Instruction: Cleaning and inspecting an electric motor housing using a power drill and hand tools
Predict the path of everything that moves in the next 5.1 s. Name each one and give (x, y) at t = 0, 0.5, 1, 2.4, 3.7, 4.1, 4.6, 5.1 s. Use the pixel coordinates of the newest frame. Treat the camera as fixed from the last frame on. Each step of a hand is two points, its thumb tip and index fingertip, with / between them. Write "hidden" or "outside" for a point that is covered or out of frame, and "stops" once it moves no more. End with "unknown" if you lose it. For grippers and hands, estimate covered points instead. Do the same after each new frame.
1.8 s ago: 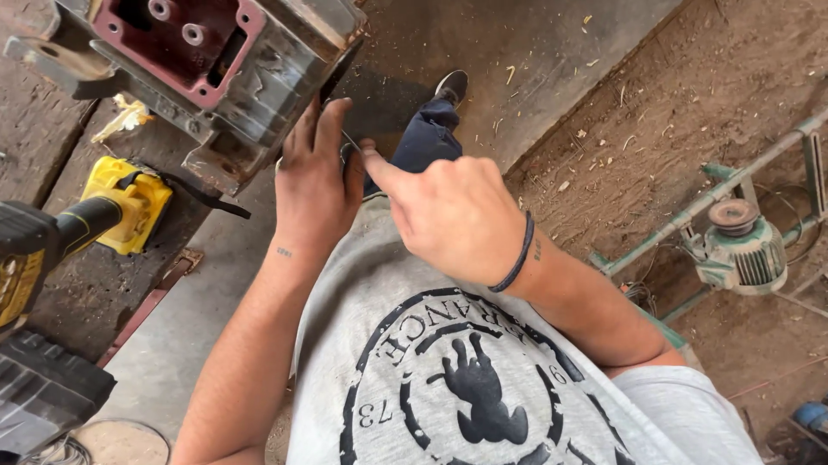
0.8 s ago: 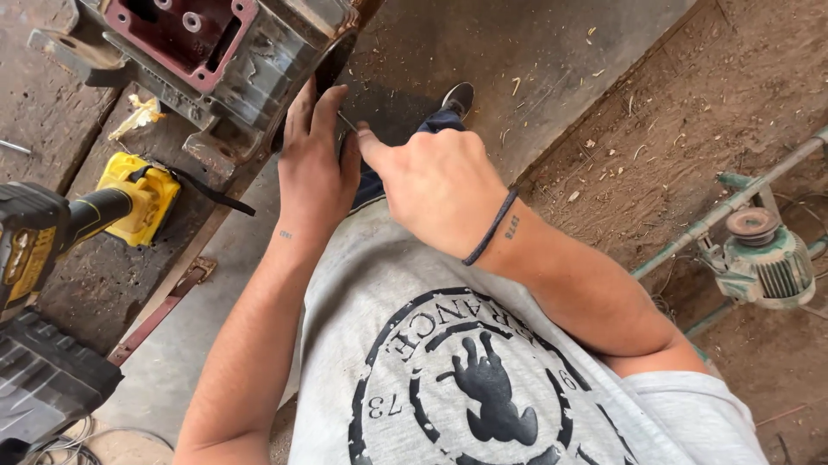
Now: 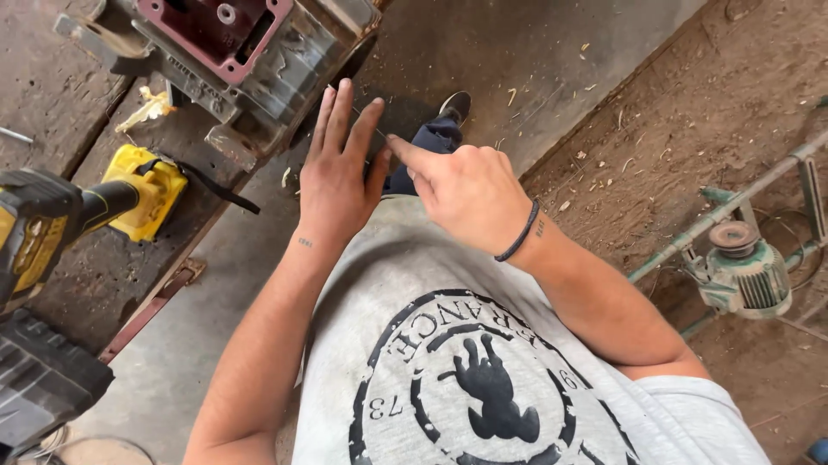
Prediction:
grey electric motor housing with red terminal box: (239, 54) (239, 54) (239, 54) (239, 54) (277, 54) (275, 60) (278, 54) (260, 43)
thin metal scraping blade: (375, 128) (365, 132) (366, 122) (364, 123) (368, 119) (361, 119) (356, 117) (413, 130)
left hand: (387, 145)/(378, 103) (353, 147)/(364, 105) (376, 165)/(387, 115) (378, 152)/(350, 90) outside outside outside unknown
right hand: (417, 170)/(388, 141) (401, 179)/(373, 139) (423, 185)/(392, 152) (430, 179)/(398, 150) (437, 187)/(410, 154) (420, 179)/(397, 146) (411, 165)/(377, 126) (479, 189)/(459, 164)

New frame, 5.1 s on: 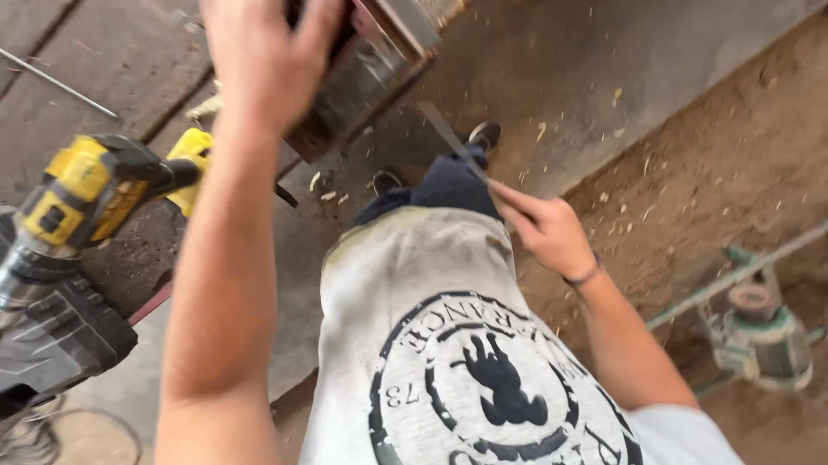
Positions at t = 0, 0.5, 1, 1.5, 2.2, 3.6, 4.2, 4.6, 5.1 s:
grey electric motor housing with red terminal box: (329, 47) (316, 33) (316, 33) (310, 37) (320, 34) outside stops
yellow cordless drill with wire brush: (103, 191) (103, 191) (89, 199) (241, 331) (245, 312) (540, 196) (462, 185) (426, 149) (462, 192)
thin metal scraping blade: (453, 142) outside outside stops
right hand: (506, 204)/(491, 179) outside (493, 115)/(471, 73) (361, 138)/outside (391, 93)/outside (521, 211)/(501, 163) (451, 191)/(445, 160) (413, 155)/(408, 130) (463, 189)/(441, 146)

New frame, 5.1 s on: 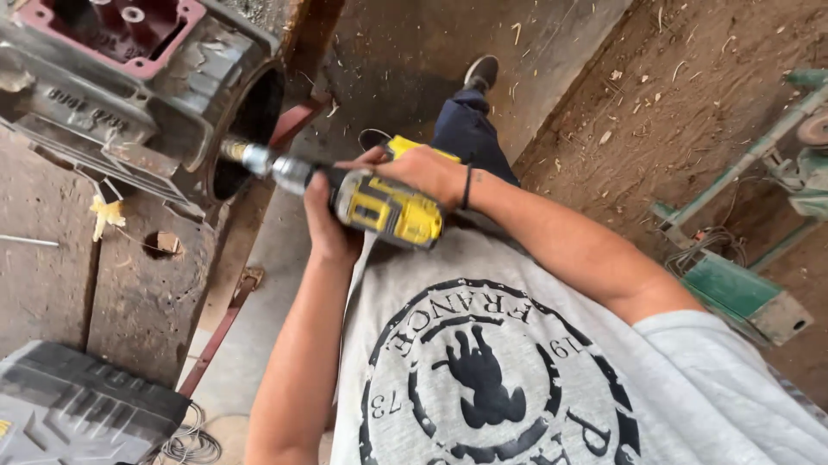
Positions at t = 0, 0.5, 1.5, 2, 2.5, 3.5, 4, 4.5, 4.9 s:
yellow cordless drill with wire brush: (382, 207) (361, 214) (337, 193) (321, 197) (281, 170) (302, 196) (327, 215) (350, 223) (357, 227)
left hand: (317, 178)/(374, 166) (307, 178)/(361, 167) (273, 158)/(340, 140) (273, 161)/(335, 146) (229, 130)/(300, 115) (245, 163)/(324, 161) (254, 170)/(335, 166) (276, 177)/(358, 174) (299, 190)/(367, 188)
right hand: (387, 197)/(343, 166) (366, 210)/(351, 177) (364, 175)/(342, 159) (352, 192)/(327, 167) (315, 170)/(289, 136) (342, 176)/(314, 155) (354, 192)/(341, 171) (370, 194)/(360, 177) (377, 207)/(366, 190)

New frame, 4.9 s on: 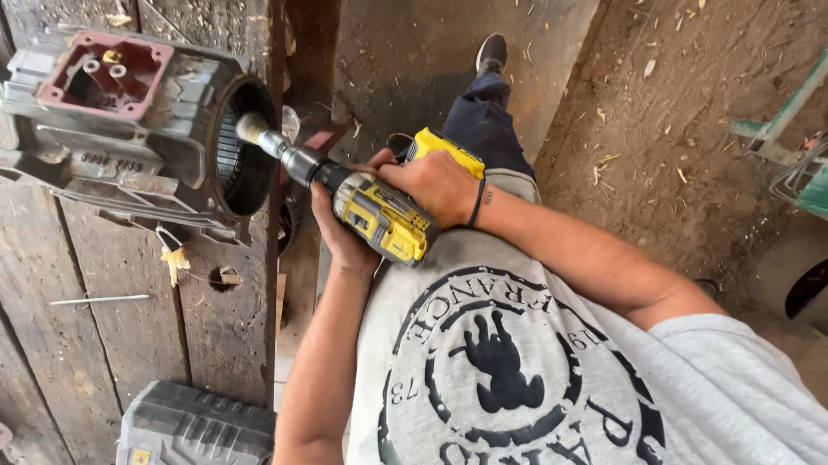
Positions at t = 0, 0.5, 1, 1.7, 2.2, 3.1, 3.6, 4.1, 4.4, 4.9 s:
yellow cordless drill with wire brush: (378, 216) (383, 208) (391, 191) (395, 192) (418, 192) (421, 194) (427, 165) (413, 152) (407, 152) (401, 139)
left hand: (310, 192)/(374, 174) (323, 181)/(378, 166) (314, 167)/(332, 156) (323, 165)/(342, 157) (343, 159)/(363, 151) (346, 167)/(361, 157) (348, 130)/(359, 121) (325, 126)/(332, 112) (325, 136)/(326, 123) (317, 112)/(324, 95)
right hand: (394, 193)/(381, 180) (392, 190)/(375, 175) (393, 190)/(365, 168) (398, 189)/(372, 166) (417, 188)/(395, 166) (423, 191)/(398, 164) (427, 160)/(402, 131) (416, 134)/(398, 114) (408, 135)/(392, 122) (404, 110)/(393, 105)

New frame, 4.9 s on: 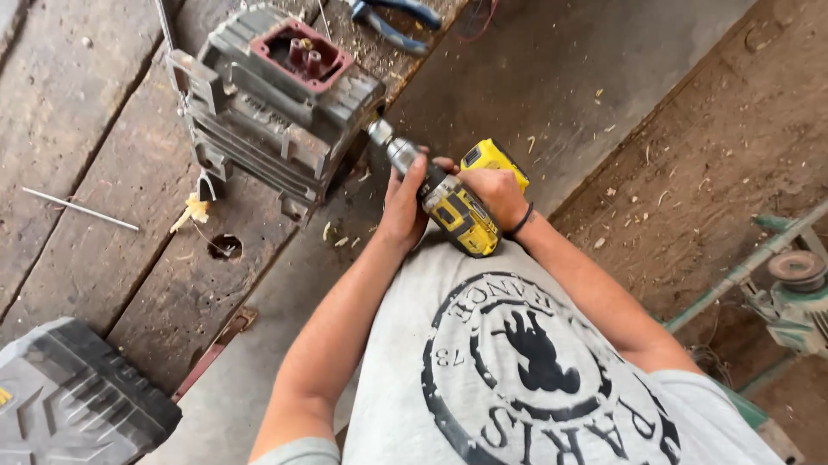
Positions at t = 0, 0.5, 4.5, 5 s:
yellow cordless drill with wire brush: (455, 213) (461, 222) (482, 174) (467, 186)
right hand: (460, 194)/(453, 186) (458, 201)/(455, 189) (484, 148)/(476, 144) (463, 164)/(461, 158)

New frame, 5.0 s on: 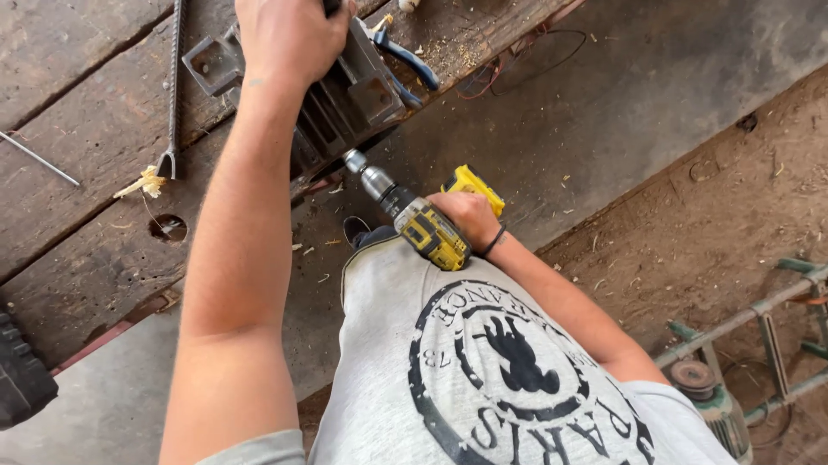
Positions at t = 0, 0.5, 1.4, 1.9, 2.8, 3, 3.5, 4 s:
yellow cordless drill with wire brush: (427, 230) (403, 222) (407, 211) (410, 227) (405, 178) (413, 198) (408, 207) (394, 231)
right hand: (429, 209)/(429, 203) (420, 211)/(421, 205) (403, 216)/(400, 178) (415, 226)/(411, 214) (405, 223)/(402, 221) (410, 237)/(406, 234) (423, 219)/(420, 215) (415, 240)/(410, 233)

